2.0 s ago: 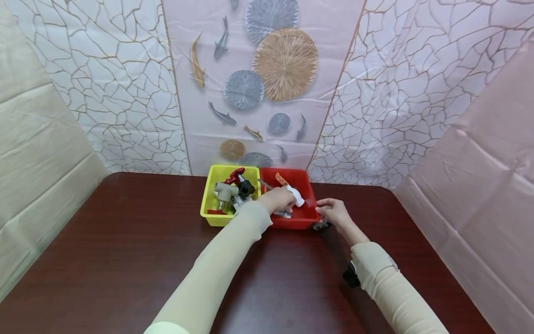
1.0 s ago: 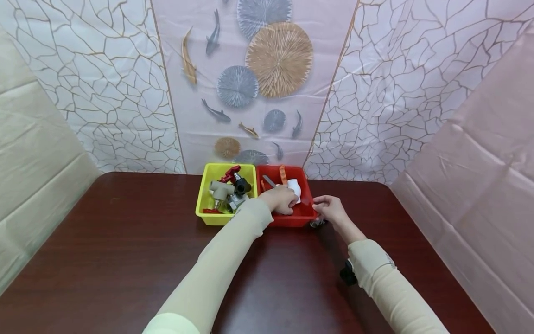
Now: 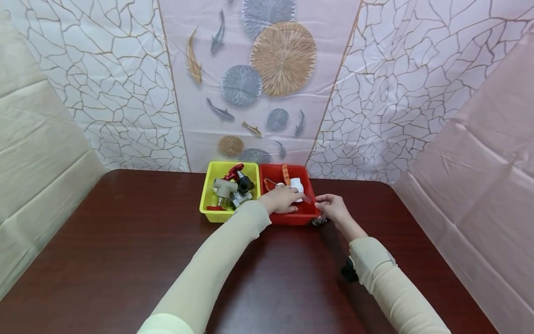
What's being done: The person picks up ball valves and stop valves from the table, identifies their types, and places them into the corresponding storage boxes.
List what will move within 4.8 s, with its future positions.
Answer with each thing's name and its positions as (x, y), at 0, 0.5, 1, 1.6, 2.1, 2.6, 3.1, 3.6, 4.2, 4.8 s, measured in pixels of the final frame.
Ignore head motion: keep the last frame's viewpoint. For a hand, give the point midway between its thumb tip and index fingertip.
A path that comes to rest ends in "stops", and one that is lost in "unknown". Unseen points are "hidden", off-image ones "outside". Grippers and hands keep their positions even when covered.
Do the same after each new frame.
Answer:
left hand: (306, 204) (301, 205) (297, 206) (290, 211) (283, 216) (256, 214) (248, 214) (263, 213) (269, 209) unknown
right hand: (320, 201) (320, 201) (320, 201) (320, 201) (321, 203) (324, 207) (326, 210) (324, 213) (318, 211) (317, 218)

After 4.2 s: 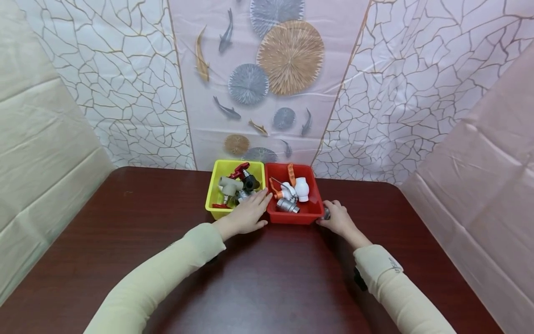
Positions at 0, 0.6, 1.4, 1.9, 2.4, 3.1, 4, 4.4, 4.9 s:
metal ball valve with blue handle: (326, 214) (325, 215) (327, 210) (327, 207) (333, 204) (335, 198) (320, 193) (312, 196) (310, 199)
right hand: (323, 211) (322, 218) (320, 214) (325, 208) (331, 202) (333, 197) (318, 190) (310, 195) (308, 199)

